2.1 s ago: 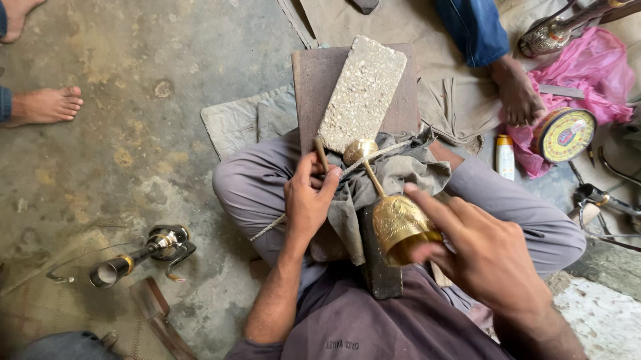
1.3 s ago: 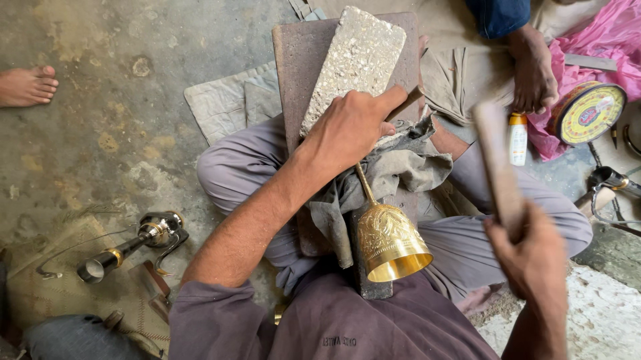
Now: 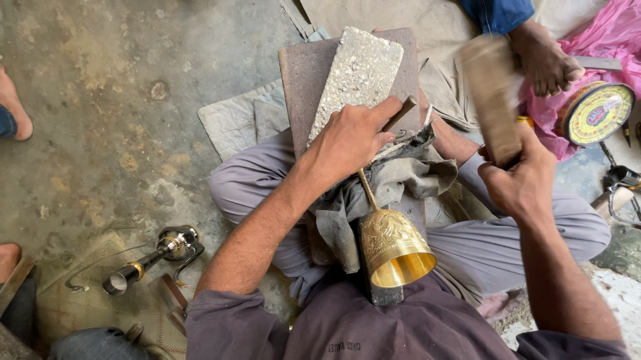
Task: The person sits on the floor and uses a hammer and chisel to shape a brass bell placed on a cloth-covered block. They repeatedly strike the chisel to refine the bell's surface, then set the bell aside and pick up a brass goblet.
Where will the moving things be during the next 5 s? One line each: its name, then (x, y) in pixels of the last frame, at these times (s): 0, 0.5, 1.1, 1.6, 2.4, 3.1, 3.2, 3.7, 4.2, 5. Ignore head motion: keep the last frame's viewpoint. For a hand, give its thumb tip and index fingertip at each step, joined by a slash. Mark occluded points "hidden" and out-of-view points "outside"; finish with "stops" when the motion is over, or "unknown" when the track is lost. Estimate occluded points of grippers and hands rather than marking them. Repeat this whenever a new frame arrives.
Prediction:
metal chisel: (399, 115) (404, 117) (397, 114) (398, 114) (388, 111) (386, 111) (386, 111) (383, 111) (384, 110) (378, 106)
wooden mallet stick: (496, 108) (509, 110) (521, 98) (525, 85) (516, 74) (501, 122) (503, 119) (541, 92) (541, 84) (564, 9)
left hand: (396, 139)/(394, 107) (396, 144)/(402, 114) (393, 138)/(395, 113) (394, 136)/(394, 109) (387, 137)/(384, 106) (386, 138)/(383, 105) (386, 136)/(382, 104) (384, 135)/(378, 105) (386, 135)/(378, 111) (383, 133)/(375, 101)
right hand: (487, 162)/(497, 141) (487, 161)/(522, 124) (493, 155)/(512, 131) (502, 147)/(520, 118) (499, 137)/(520, 115) (483, 143)/(499, 131) (492, 140)/(499, 146) (521, 109)/(547, 106) (524, 106)/(545, 105) (564, 33)/(576, 15)

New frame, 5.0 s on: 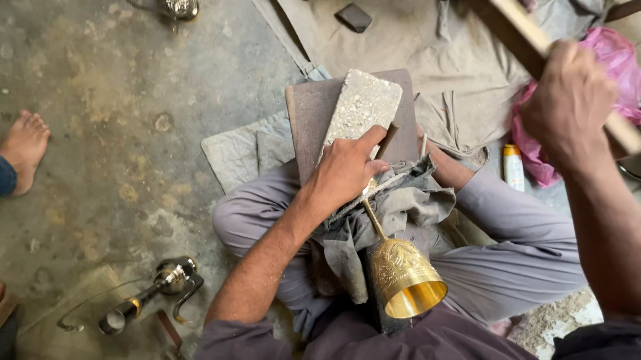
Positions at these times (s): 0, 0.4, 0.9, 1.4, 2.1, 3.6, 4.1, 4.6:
metal chisel: (386, 142) (376, 145) (388, 145) (382, 143) (375, 144) (349, 150) (342, 144) (357, 150)
wooden mallet stick: (546, 60) (502, 100) (512, 107) (485, 130) (484, 94) (451, 110) (451, 115) (467, 100)
left hand: (390, 166)/(382, 137) (382, 166)/(369, 144) (389, 170)/(387, 141) (388, 169)/(378, 142) (381, 167)/(372, 141) (363, 163)/(349, 150) (358, 158)/(345, 145) (364, 169)/(356, 143)
right hand: (547, 79)/(556, 65) (513, 136)/(525, 106) (486, 157)/(502, 126) (497, 152)/(494, 130) (495, 135)/(510, 116) (484, 120)/(470, 102) (477, 130)/(479, 107) (485, 130)/(486, 101)

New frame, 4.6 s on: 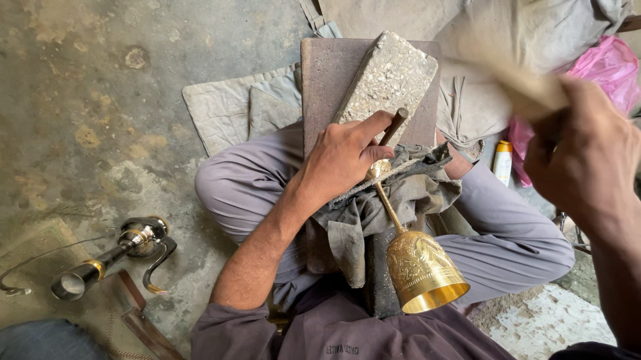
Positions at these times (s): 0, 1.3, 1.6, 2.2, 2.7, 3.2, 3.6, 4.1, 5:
metal chisel: (393, 129) (371, 129) (368, 134) (363, 131) (360, 132) (361, 134) (337, 146) (340, 149) (267, 176)
wooden mallet stick: (531, 90) (491, 100) (482, 99) (489, 59) (480, 73) (492, 68) (491, 71) (428, 108) (536, 130)
left hand: (398, 151)/(393, 121) (384, 151)/(368, 133) (381, 154)/(366, 134) (378, 149)/(363, 131) (375, 152)/(358, 136) (376, 152)/(360, 137) (355, 157)/(343, 151) (358, 157)/(345, 155) (293, 176)/(280, 173)
right hand: (541, 127)/(556, 95) (536, 121)/(535, 91) (534, 103)/(523, 82) (525, 90)/(529, 66) (511, 91)/(506, 74) (495, 103)/(507, 78) (526, 102)/(524, 69) (460, 94)/(457, 75) (526, 185)/(562, 168)

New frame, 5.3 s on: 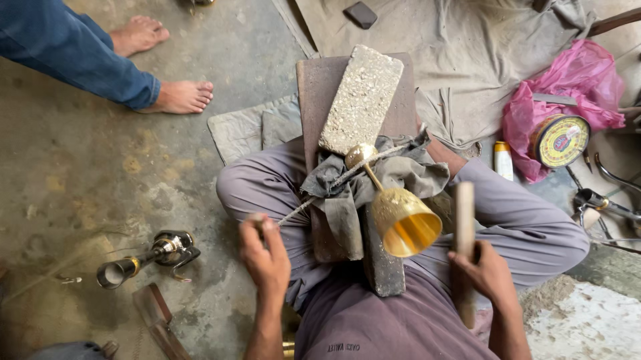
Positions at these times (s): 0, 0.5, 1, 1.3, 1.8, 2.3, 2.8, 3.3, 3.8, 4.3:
engraved brass goblet: (400, 212) (407, 231) (437, 206) (395, 235) stops
metal chisel: (259, 228) (336, 251) (408, 273) (381, 301) (338, 247) (347, 178) (337, 157) (357, 140) (383, 143) (384, 149)
wooden mallet stick: (465, 250) (423, 275) (423, 275) (423, 275) (423, 275) (423, 275) (423, 275) (482, 232) (494, 123) (477, 147)
dark stone block: (384, 259) (386, 266) (361, 241) (351, 241) (356, 246) stops
left hand: (267, 218)/(267, 213) (410, 306)/(377, 251) (403, 286)/(415, 263) (377, 295)/(382, 285) (344, 237)/(339, 226) (361, 177)/(349, 166) (352, 159)/(342, 154) (376, 144)/(361, 136) (393, 153)/(384, 134) (392, 154)/(384, 135)
right hand: (447, 250)/(468, 236) (393, 287)/(455, 231) (423, 234)/(478, 203) (377, 257)/(427, 246) (391, 257)/(420, 247) (391, 283)/(427, 247) (445, 211)/(454, 192) (468, 237)/(483, 205) (487, 143)/(512, 133) (499, 143)/(495, 129)

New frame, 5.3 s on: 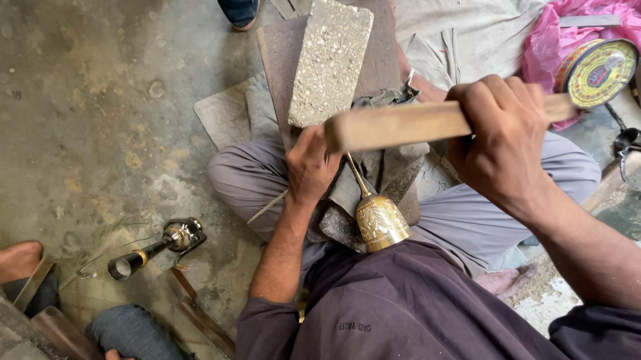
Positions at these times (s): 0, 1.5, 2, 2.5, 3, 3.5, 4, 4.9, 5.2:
metal chisel: hidden (341, 131) (344, 128) (343, 126) (303, 146) (308, 132) (320, 128) (343, 121) (345, 122)
wooden mallet stick: (451, 119) (438, 98) (429, 120) (441, 141) (400, 215) (436, 197) (461, 150) (443, 101) (471, 108)
left hand: (349, 132)/(336, 118) (348, 138)/(340, 121) (351, 140)/(346, 116) (350, 139)/(342, 118) (320, 151)/(311, 152) (329, 137)/(314, 125) (357, 133)/(353, 115) (355, 132)/(346, 106) (356, 131)/(347, 105)
right hand: (449, 109)/(452, 101) (458, 127)/(479, 114) (463, 130)/(475, 115) (467, 138)/(469, 122) (408, 242)/(426, 219) (426, 228)/(437, 190) (477, 145)/(476, 112) (465, 118)/(463, 99) (474, 120)/(470, 89)

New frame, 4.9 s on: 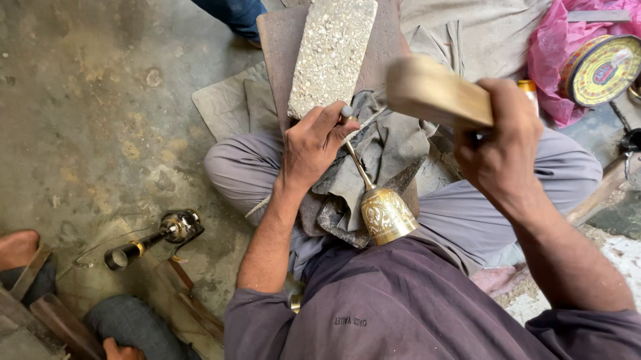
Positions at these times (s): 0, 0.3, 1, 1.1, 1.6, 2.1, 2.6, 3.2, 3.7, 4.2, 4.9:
metal chisel: (345, 115) (347, 116) (337, 122) (338, 122) (339, 122) (341, 121) (351, 116) (351, 117) (325, 110) (327, 103) (332, 104)
wooden mallet stick: (451, 98) (479, 106) (469, 108) (478, 111) (482, 110) (455, 94) (469, 97) (477, 133) (410, 201) (441, 189) (420, 194)
left hand: (357, 127)/(348, 100) (358, 126)/(349, 99) (353, 127)/(340, 109) (353, 125)/(340, 110) (354, 126)/(343, 109) (353, 129)/(344, 108) (358, 129)/(354, 105) (357, 132)/(349, 112) (335, 124)/(323, 107) (337, 117)/(323, 100) (341, 115)/(328, 101)
right hand: (470, 116)/(469, 95) (479, 117)/(476, 85) (471, 112)/(475, 91) (480, 112)/(477, 98) (488, 116)/(485, 105) (485, 115)/(492, 98) (477, 122)/(492, 109) (470, 141)/(483, 116) (412, 237)/(430, 208) (419, 227)/(419, 213) (407, 226)/(408, 195)

